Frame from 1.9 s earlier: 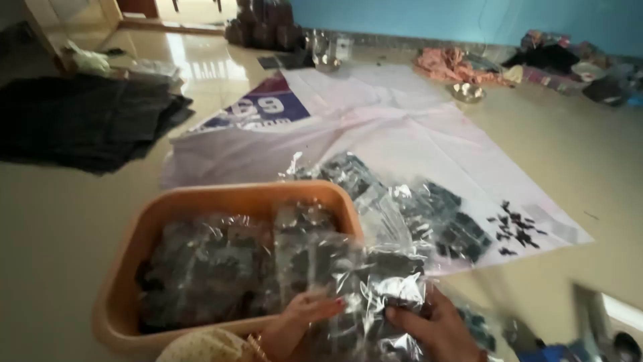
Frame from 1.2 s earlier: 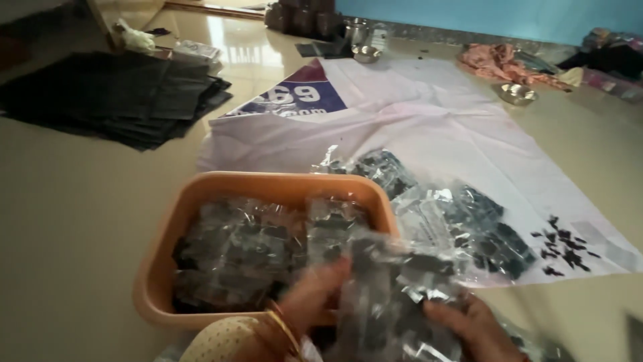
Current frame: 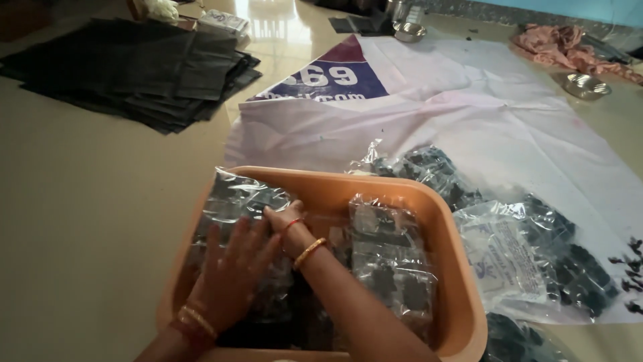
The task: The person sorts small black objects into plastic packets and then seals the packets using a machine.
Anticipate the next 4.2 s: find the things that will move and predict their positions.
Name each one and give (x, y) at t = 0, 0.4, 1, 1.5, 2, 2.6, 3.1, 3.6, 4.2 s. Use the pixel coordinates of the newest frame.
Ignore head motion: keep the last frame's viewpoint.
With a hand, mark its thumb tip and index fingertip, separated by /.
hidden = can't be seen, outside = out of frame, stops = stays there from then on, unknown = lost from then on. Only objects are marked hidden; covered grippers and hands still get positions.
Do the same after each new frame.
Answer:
clear packet of black pieces: (244, 216) (227, 225) (227, 225) (227, 225) hidden hidden hidden hidden hidden
clear packet of black pieces: (384, 225) (374, 230) (416, 200) (281, 218) (238, 209) (231, 215) stops
clear packet of black pieces: (394, 285) (394, 285) (394, 285) (394, 285) (394, 285) (388, 276) (349, 288) (347, 271) (221, 330)
left hand: (263, 268)/(271, 238) (239, 246)/(251, 214) (239, 251)/(253, 213) (242, 257)/(251, 223) (240, 248)/(251, 212) (232, 252)/(244, 216) (236, 246)/(249, 213) (244, 257)/(253, 212) (244, 263)/(259, 210)
right hand: (264, 210)/(293, 205) (376, 208)/(390, 204) (430, 203)/(435, 197) (321, 186)/(327, 202) (270, 185)/(282, 186) (423, 255)/(424, 258) (368, 281)/(385, 267) (340, 282)/(345, 263) (235, 357)/(243, 337)

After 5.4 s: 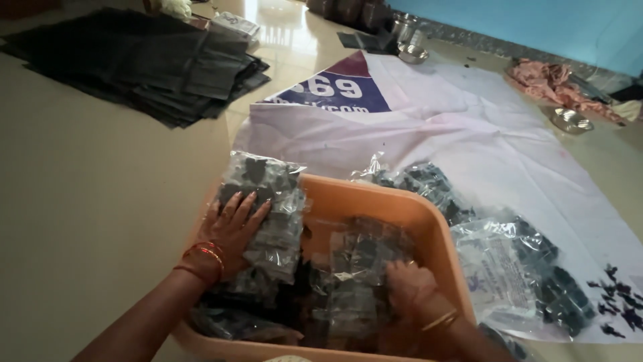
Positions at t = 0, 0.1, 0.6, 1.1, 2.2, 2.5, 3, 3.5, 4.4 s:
clear packet of black pieces: (370, 256) (368, 254) (384, 247) (365, 255) (242, 290) stops
clear packet of black pieces: hidden hidden hidden (349, 299) (349, 299) (352, 289) (381, 258) (254, 269) (232, 264)
left hand: (252, 263)/(269, 200) (250, 262)/(266, 201) (254, 264)/(270, 203) (253, 259)/(271, 203) (247, 259)/(269, 200) (250, 262)/(271, 202) (247, 256)/(269, 200) (249, 242)/(274, 199) (300, 257)/(288, 250)
right hand: (396, 283)/(397, 274) (399, 278)/(400, 271) (404, 200)/(406, 180) (377, 251)/(383, 249) (350, 248)/(349, 242) (373, 281)/(381, 282) (403, 259)/(394, 251) (270, 271)/(266, 263) (381, 249)/(392, 251)

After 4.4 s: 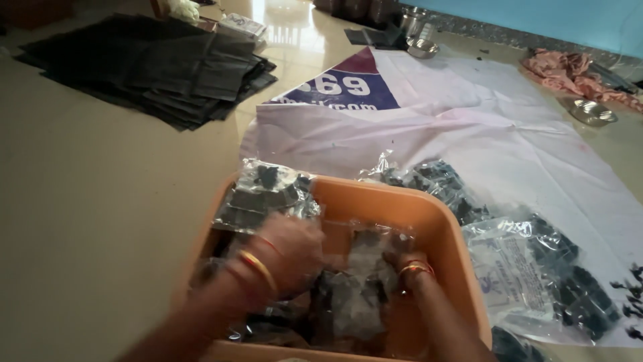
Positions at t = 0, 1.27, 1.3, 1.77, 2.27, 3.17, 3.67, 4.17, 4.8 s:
clear packet of black pieces: (380, 251) (424, 244) (424, 244) (384, 252) (398, 260) (398, 260) (398, 260) (398, 260) hidden
clear packet of black pieces: (350, 302) (336, 249) (336, 249) (339, 245) (342, 252) (342, 252) (342, 252) (342, 252) hidden
clear packet of black pieces: hidden hidden hidden hidden hidden (477, 353) outside (485, 335) (381, 245)
left hand: (311, 263)/(299, 256) (355, 264)/(348, 236) (358, 263)/(348, 235) (354, 272)/(360, 245) (374, 292)/(372, 262) unknown
right hand: (394, 253)/(404, 254) (432, 244)/(458, 239) (432, 244)/(457, 239) (397, 247)/(402, 230) (503, 313)/(504, 308) outside unknown

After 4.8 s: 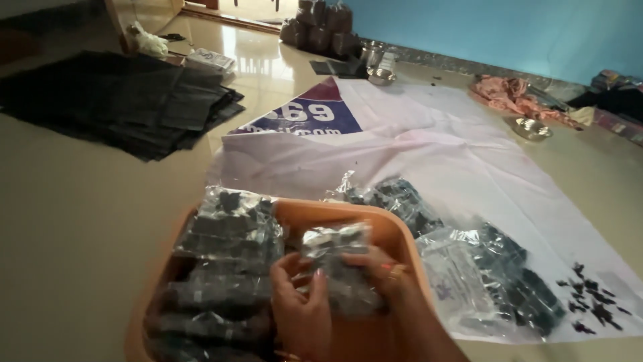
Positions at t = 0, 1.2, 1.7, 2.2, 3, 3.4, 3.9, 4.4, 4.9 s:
clear packet of black pieces: (340, 266) (320, 267) (320, 267) (320, 267) (320, 267) (320, 267) (320, 267) hidden hidden
white printed plastic bag: (454, 277) (566, 339) hidden hidden hidden hidden hidden hidden hidden
clear packet of black pieces: hidden hidden outside outside outside (427, 345) (401, 313) (341, 260) (334, 277)
clear packet of black pieces: hidden hidden (476, 285) (476, 285) (476, 285) (476, 285) (476, 285) (476, 285) (453, 292)
left hand: (320, 271)/(296, 254) (348, 278)/(342, 273) (370, 280)/(365, 276) (365, 288)/(363, 286) (433, 349)/(435, 336) (398, 342)/(400, 330) (367, 301)/(333, 286) (347, 280)/(307, 262) (350, 296)/(321, 278)
right hand: (344, 257)/(338, 253) outside/(631, 330) unknown

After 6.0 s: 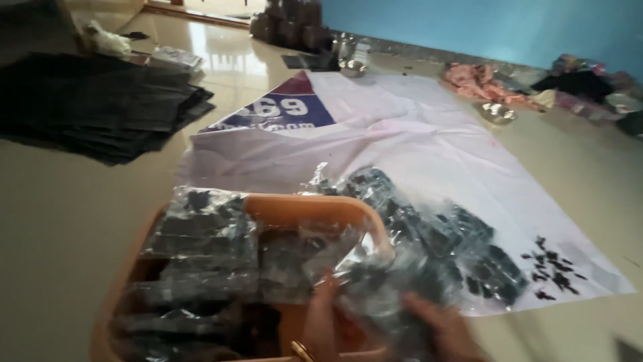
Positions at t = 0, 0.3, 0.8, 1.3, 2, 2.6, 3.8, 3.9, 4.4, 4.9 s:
clear packet of black pieces: (392, 292) (384, 282) (368, 316) (361, 278) (299, 257) (285, 264) (285, 264) (285, 264) (285, 264) hidden
clear packet of black pieces: (423, 355) (423, 355) (423, 355) (423, 355) (423, 355) outside (366, 287) (374, 271) (326, 261) (309, 249)
left hand: (341, 273)/(357, 272) (280, 260)/(302, 272) (356, 296)/(364, 291) (304, 259)/(299, 264) (270, 260)/(262, 256) (316, 277)/(314, 274) (324, 274)/(313, 280) (311, 271)/(295, 272) (313, 277)/(294, 269) (308, 265)/(301, 241)
right hand: (410, 294)/(403, 289) (425, 274)/(419, 271) (394, 303)/(397, 282) (394, 275)/(392, 273) (288, 266)/(273, 275) outside (397, 288)/(406, 275) (391, 267)/(401, 255) (345, 261)/(342, 239) (311, 253)/(320, 231)

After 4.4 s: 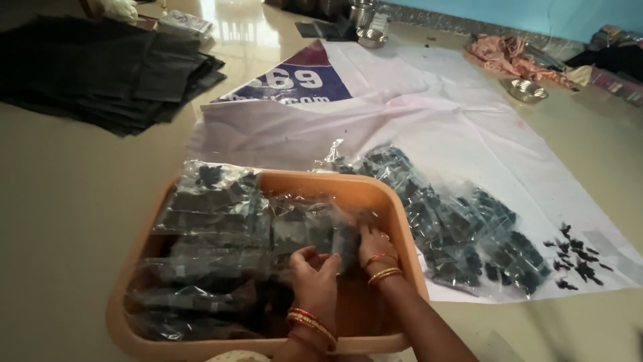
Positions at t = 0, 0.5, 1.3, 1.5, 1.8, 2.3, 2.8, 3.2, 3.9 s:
clear packet of black pieces: (347, 239) (330, 226) (329, 239) (338, 238) (338, 238) (338, 238) (338, 238) (338, 238) hidden
clear packet of black pieces: hidden hidden hidden hidden outside (420, 316) (416, 333) (419, 325) (331, 262)
left hand: (335, 254)/(315, 246) (328, 243)/(321, 219) (336, 249)/(346, 206) (380, 295)/(377, 260) (401, 310)/(394, 305) (415, 323)/(411, 304) (406, 324)/(405, 318) (406, 307)/(409, 309) (285, 252)/(279, 244)
right hand: (365, 240)/(362, 218) (330, 231)/(339, 209) unknown

